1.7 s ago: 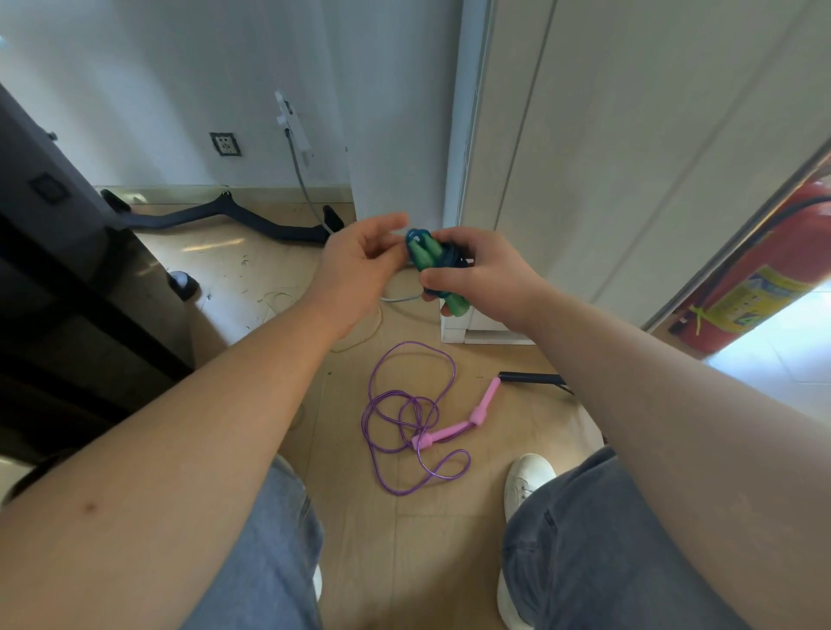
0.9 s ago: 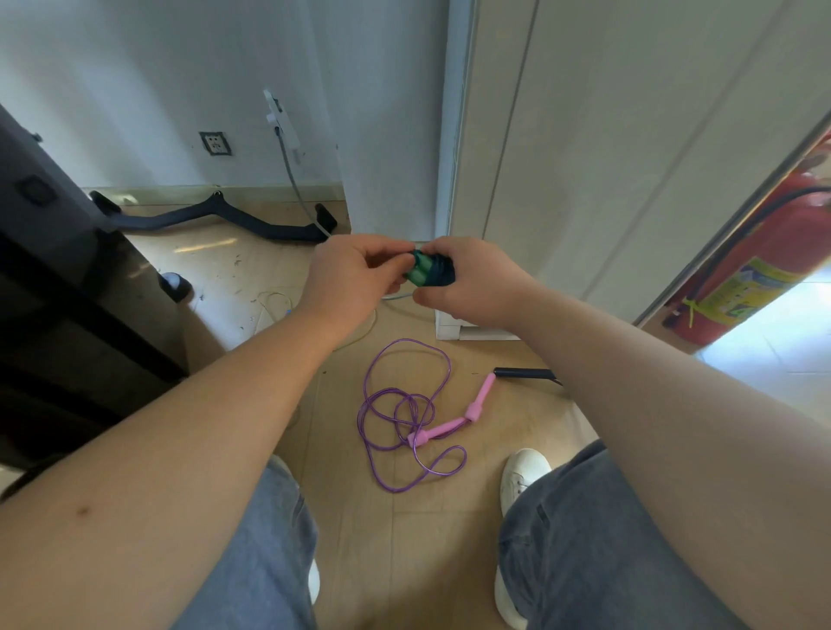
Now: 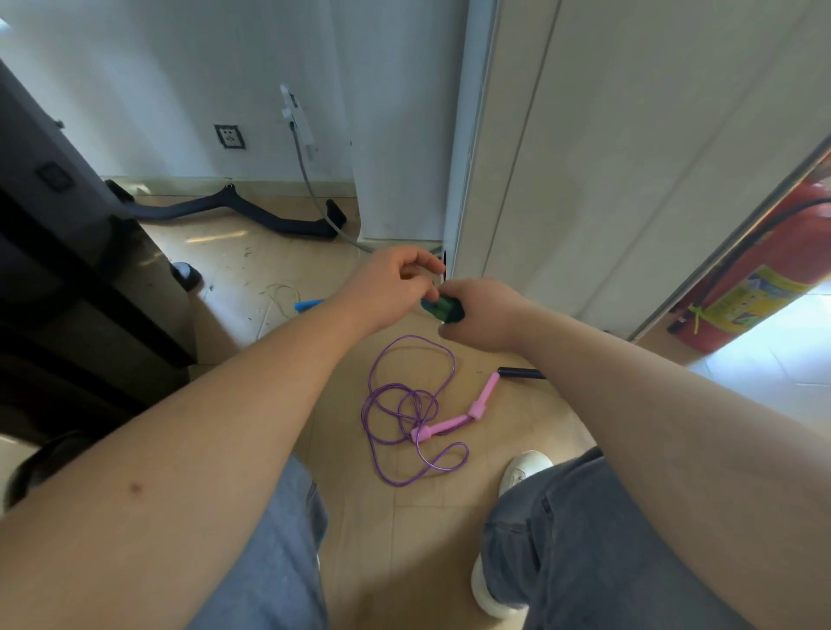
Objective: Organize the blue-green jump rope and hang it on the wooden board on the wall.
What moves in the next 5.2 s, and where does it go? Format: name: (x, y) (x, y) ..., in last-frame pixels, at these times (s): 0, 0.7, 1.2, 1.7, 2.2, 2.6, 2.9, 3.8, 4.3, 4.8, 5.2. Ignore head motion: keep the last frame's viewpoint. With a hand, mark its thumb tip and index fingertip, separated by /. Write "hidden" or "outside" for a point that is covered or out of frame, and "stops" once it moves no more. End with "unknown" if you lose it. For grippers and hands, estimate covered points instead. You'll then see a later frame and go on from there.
blue-green jump rope: (444, 307) (430, 317) (423, 297) (364, 259) (320, 108) outside outside outside outside outside outside
left hand: (425, 281)/(443, 270) (401, 271)/(406, 254) (389, 256)/(394, 248) (343, 215)/(352, 210) (285, 14)/(300, 3) outside outside outside outside outside outside
right hand: (445, 325)/(440, 311) (399, 282)/(403, 288) (402, 252)/(405, 254) (354, 216)/(355, 223) (298, 14)/(300, 26) outside outside outside outside outside outside

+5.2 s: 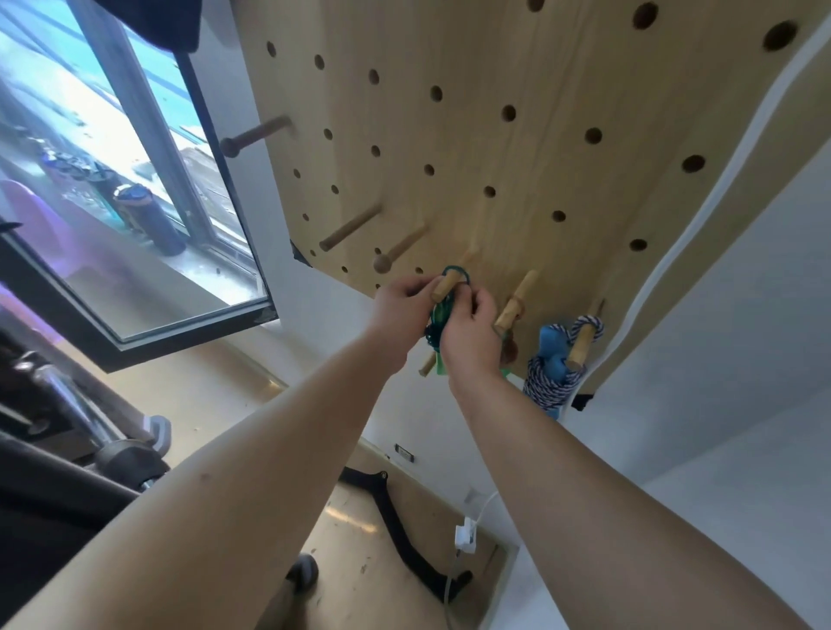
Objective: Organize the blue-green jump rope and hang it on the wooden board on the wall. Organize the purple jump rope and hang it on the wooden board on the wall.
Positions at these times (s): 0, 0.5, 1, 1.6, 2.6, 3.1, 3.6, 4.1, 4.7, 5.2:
blue-green jump rope: (439, 322) (447, 300) stops
left hand: (444, 278)/(454, 279) (416, 317)/(413, 300) (371, 581)/(375, 520) outside outside outside outside outside outside outside
right hand: (464, 282)/(453, 287) (426, 337)/(464, 295) (412, 564)/(436, 489) outside outside outside outside outside outside outside

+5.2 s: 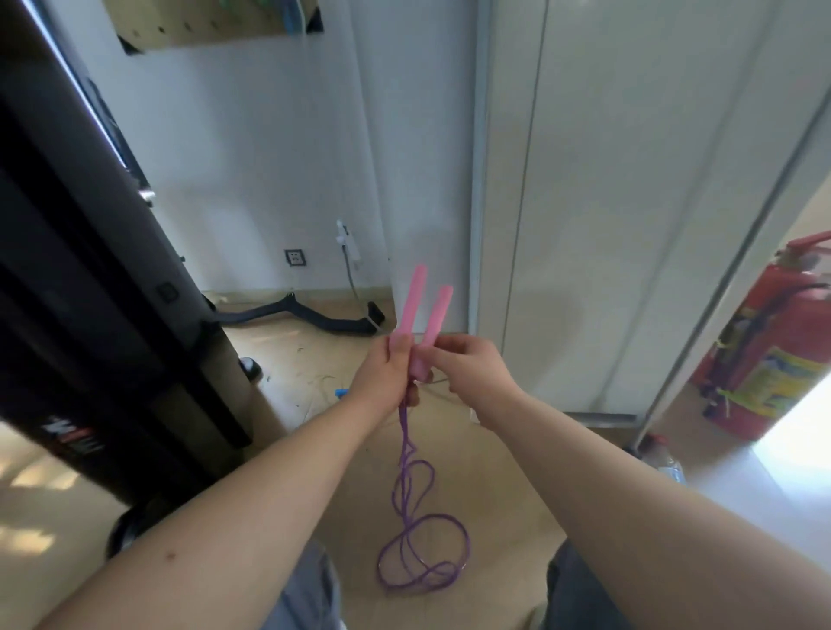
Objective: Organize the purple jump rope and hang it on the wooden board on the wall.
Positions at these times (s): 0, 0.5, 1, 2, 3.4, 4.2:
purple jump rope with pink handles: (412, 383) (400, 378) (429, 383) (425, 354) (446, 338) (446, 367)
left hand: (406, 328)/(413, 345) (413, 333)/(414, 353) (436, 340)/(439, 356) (412, 317)/(426, 352) (411, 325)/(432, 364) (454, 377)/(456, 397)
right hand: (419, 344)/(419, 344) (442, 374)/(431, 299) (478, 380)/(473, 372) (458, 373)/(470, 384) (469, 359)/(472, 368) (481, 383)/(481, 383)

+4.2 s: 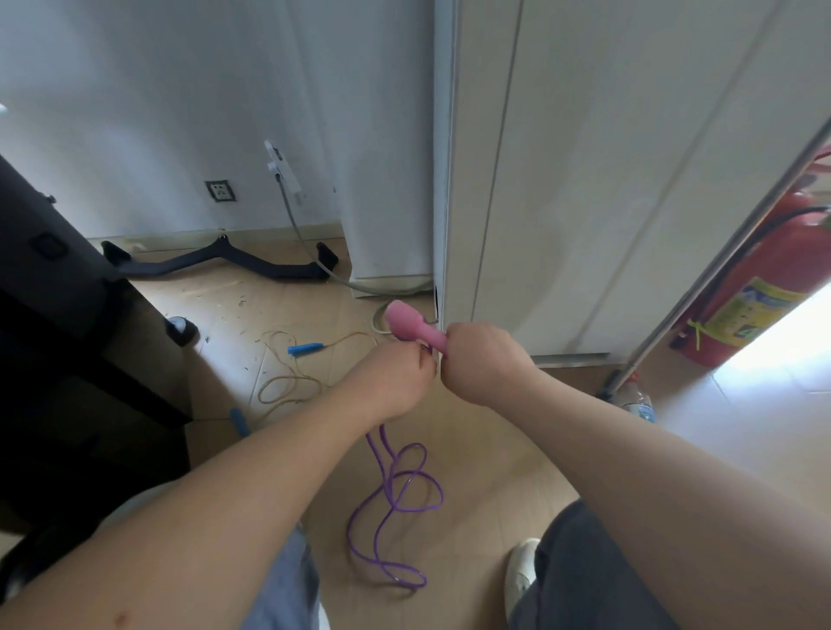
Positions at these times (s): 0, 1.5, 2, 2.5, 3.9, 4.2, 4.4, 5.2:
purple jump rope with pink handles: (413, 335) (439, 386) (402, 335) (429, 380) (386, 376) (433, 302) (446, 331) (413, 321)
left hand: (423, 350)/(426, 372) (439, 367)/(413, 388) (390, 350)/(393, 366) (434, 359)/(398, 375) (390, 339)/(378, 365) (398, 332)/(386, 374) (431, 366)/(410, 388) (414, 349)/(410, 377)
right hand: (458, 355)/(457, 356) (483, 383)/(476, 384) (426, 353)/(426, 351) (471, 377)/(461, 374) (413, 390)/(421, 391) (451, 326)/(454, 332) (486, 345)/(481, 339) (424, 345)/(432, 357)

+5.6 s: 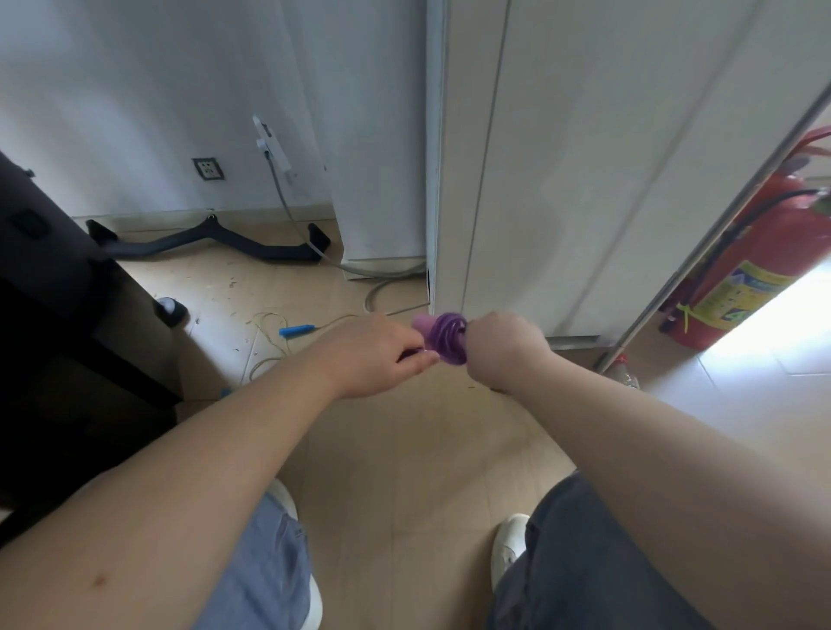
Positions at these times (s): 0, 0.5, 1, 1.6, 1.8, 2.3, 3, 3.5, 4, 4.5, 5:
purple jump rope with pink handles: (444, 336) (382, 392) (407, 302) (427, 322) (434, 317) (412, 358) (394, 370) (409, 332) (412, 343) (416, 341) (406, 355)
left hand: (440, 352)/(408, 369) (407, 312)/(360, 346) (389, 335)/(388, 348) (414, 353)/(396, 373) (416, 352)/(409, 366) (403, 318)/(389, 324) (405, 317)/(405, 353) (400, 298)/(411, 320) (392, 298)/(397, 312) (400, 298)/(408, 315) (408, 316)/(397, 334)
right hand: (481, 345)/(478, 345) (412, 400)/(422, 396) (422, 342)/(434, 345) (464, 338)/(459, 340) (470, 333)/(468, 338) (450, 365)/(446, 365) (425, 390)/(400, 329) (416, 296)/(406, 288) (416, 301)/(402, 295) (428, 297)/(424, 307) (431, 353)/(424, 347)

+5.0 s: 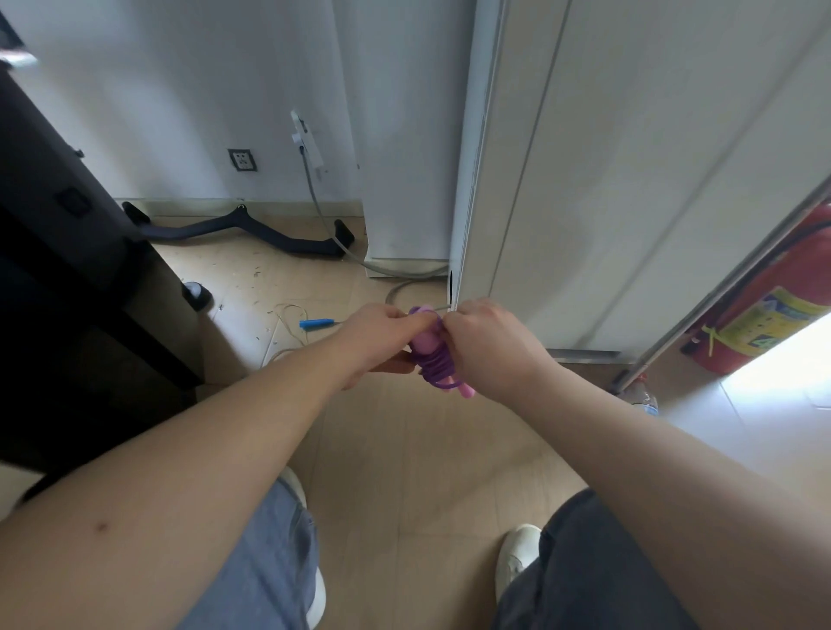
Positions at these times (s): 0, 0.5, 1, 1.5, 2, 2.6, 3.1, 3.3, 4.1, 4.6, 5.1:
purple jump rope with pink handles: (435, 355) (439, 340) (424, 337) (420, 346) (439, 350) (446, 369) (430, 360) (432, 345) (432, 318) (438, 321) (445, 332)
left hand: (440, 316)/(427, 333) (434, 304)/(430, 319) (418, 331)/(419, 322) (411, 327)/(413, 320) (403, 316)/(424, 317) (437, 325)/(449, 328) (418, 326)/(420, 331) (420, 312)/(425, 311) (426, 303)/(413, 293) (417, 286)/(429, 272) (430, 299)/(439, 291)
right hand: (459, 355)/(453, 348) (445, 317)/(436, 319) (428, 328)/(426, 334) (431, 332)/(421, 327) (443, 328)/(446, 307) (462, 344)/(442, 314) (439, 370)/(422, 310) (431, 352)/(425, 291) (438, 317)/(433, 320) (450, 303)/(444, 272) (455, 325)/(456, 296)

